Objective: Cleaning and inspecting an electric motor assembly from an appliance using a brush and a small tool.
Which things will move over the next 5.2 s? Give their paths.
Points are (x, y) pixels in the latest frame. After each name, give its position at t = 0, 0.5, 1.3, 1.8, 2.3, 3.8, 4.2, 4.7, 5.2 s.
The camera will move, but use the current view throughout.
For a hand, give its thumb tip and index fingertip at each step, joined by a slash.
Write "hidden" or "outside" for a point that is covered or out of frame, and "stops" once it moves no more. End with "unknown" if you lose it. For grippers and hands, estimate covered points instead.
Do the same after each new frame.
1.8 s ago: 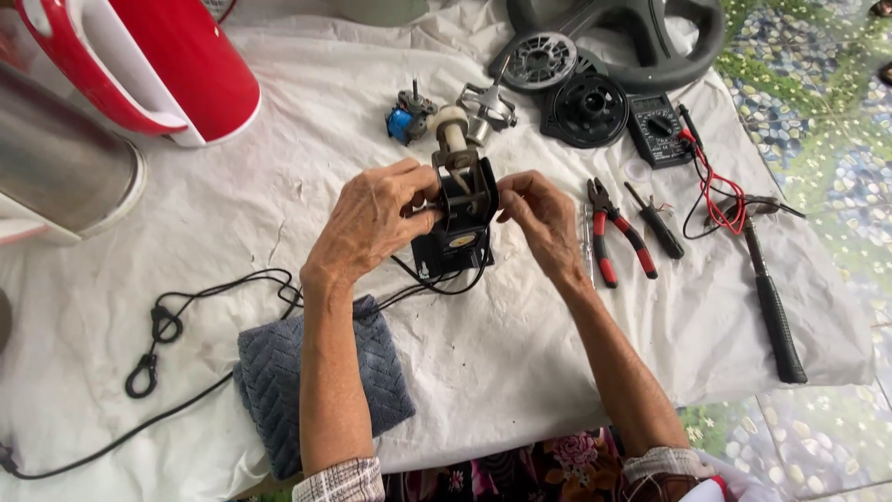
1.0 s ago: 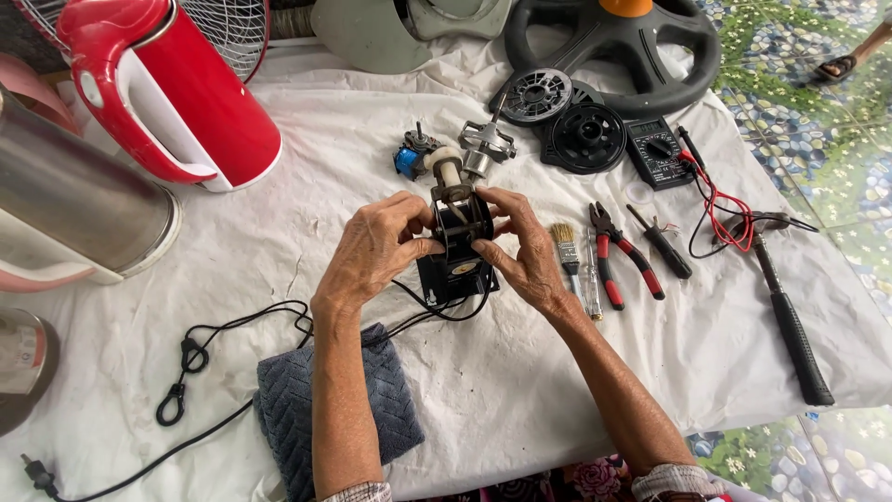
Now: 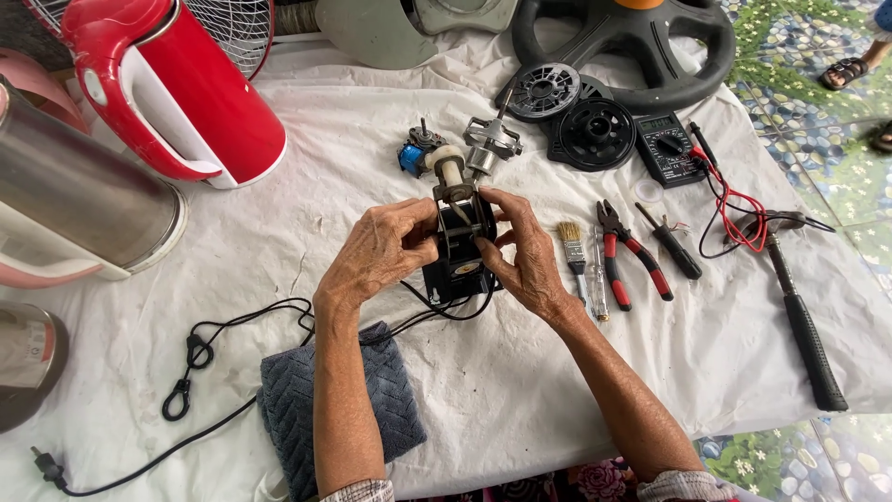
black fan mounting bracket assembly: (463, 243) (461, 242) (465, 241) (479, 236) (480, 250) (457, 247) (460, 250) stops
long metal bolt: (461, 230) (447, 232) (404, 222) (486, 249) (537, 202) (528, 212) stops
left hand: (444, 231)/(448, 233) (418, 240)/(409, 241) (389, 232)/(387, 230) (473, 252)/(472, 247) (462, 227)/(460, 194) (447, 273)/(431, 202) (454, 272)/(432, 240) (451, 259)/(431, 256) (448, 252)/(443, 250)
right hand: (481, 239)/(486, 190) (482, 238)/(488, 189) (481, 238)/(487, 188) (500, 250)/(494, 232) (542, 210)/(547, 209) (491, 238)/(483, 233) (492, 245)/(489, 242) stops

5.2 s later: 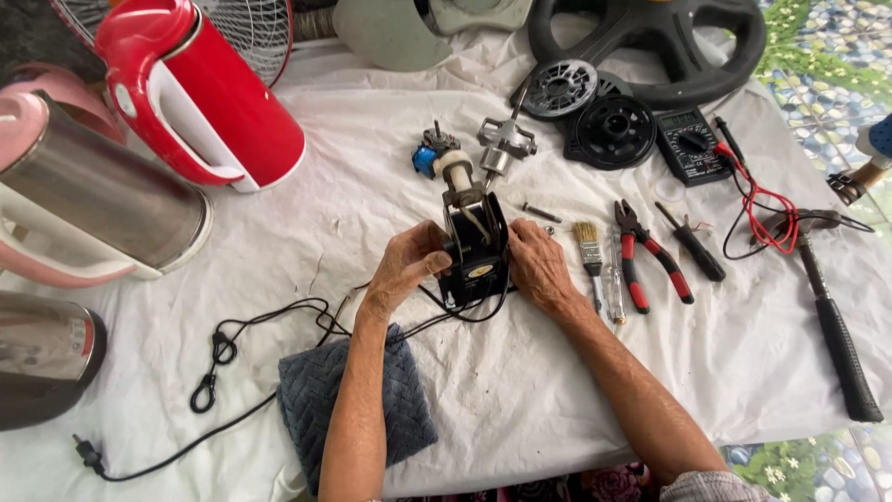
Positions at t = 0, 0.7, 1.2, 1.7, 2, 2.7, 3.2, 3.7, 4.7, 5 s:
left hand: (459, 250)/(454, 248) (412, 433)/(408, 413) (429, 346)/(418, 327) (463, 264)/(448, 234) (462, 255)/(447, 233) (457, 255)/(444, 232) (450, 255)/(447, 237) (462, 262)/(450, 234) stops
right hand: (509, 243)/(507, 238) (514, 240)/(505, 232) (510, 244)/(507, 239) (509, 246)/(508, 240) (506, 240)/(510, 239) (505, 246)/(502, 233) (497, 254)/(498, 236) (496, 249)/(495, 231) stops

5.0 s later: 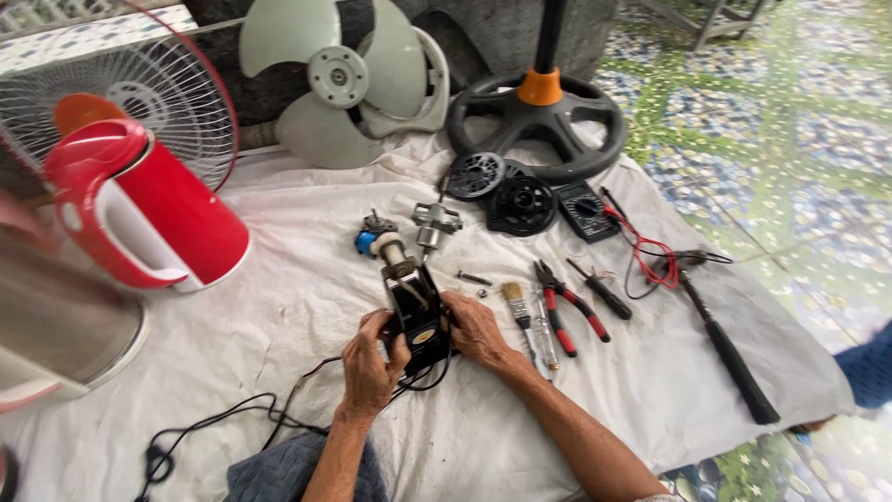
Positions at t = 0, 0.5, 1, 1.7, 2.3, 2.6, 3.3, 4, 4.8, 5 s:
black fan mounting bracket assembly: (417, 319) (410, 317) (409, 319) (396, 328) (408, 314) stops
left hand: (395, 335)/(385, 315) (389, 333)/(379, 316) (393, 337)/(378, 316) (391, 334)/(373, 314) (393, 329)/(382, 310) (360, 323)/(375, 311) (356, 312)/(382, 330) (345, 311)/(377, 323) stops

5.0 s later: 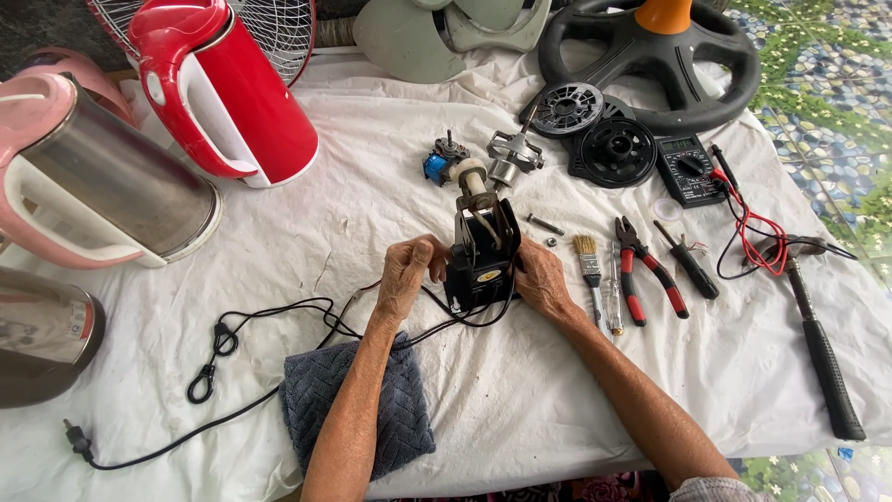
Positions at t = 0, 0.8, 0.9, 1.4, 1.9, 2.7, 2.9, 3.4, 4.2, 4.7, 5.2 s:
left hand: (422, 235)/(454, 250) (416, 236)/(449, 242) (427, 240)/(453, 250) (425, 240)/(452, 249) (422, 237)/(451, 242) (421, 239)/(451, 244) (442, 250)/(466, 249) (454, 267)/(461, 244) (475, 274)/(458, 246) stops

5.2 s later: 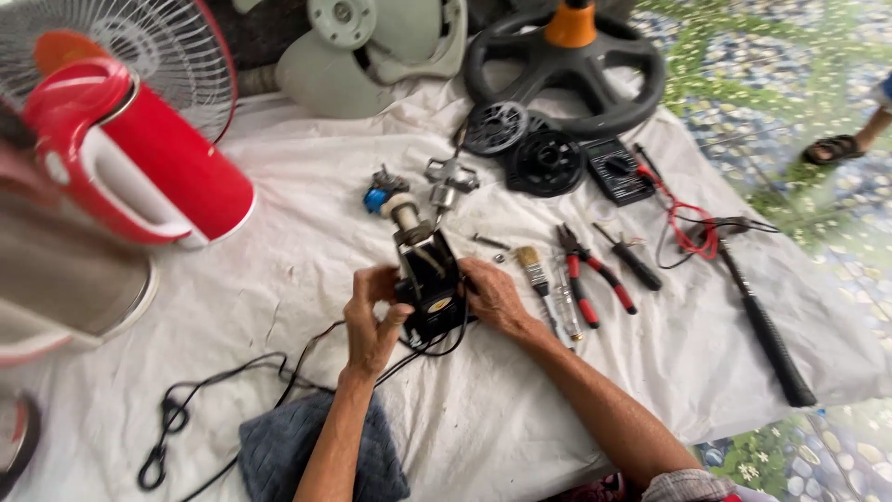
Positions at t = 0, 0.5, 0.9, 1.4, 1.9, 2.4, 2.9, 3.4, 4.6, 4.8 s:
left hand: (421, 302)/(400, 269) (389, 287)/(402, 272) (420, 302)/(404, 273) (421, 300)/(397, 269) (396, 291)/(401, 276) (404, 289)/(408, 282) (401, 286)/(407, 286) (406, 289)/(406, 285) (416, 304)/(402, 267) (409, 293)/(408, 281)

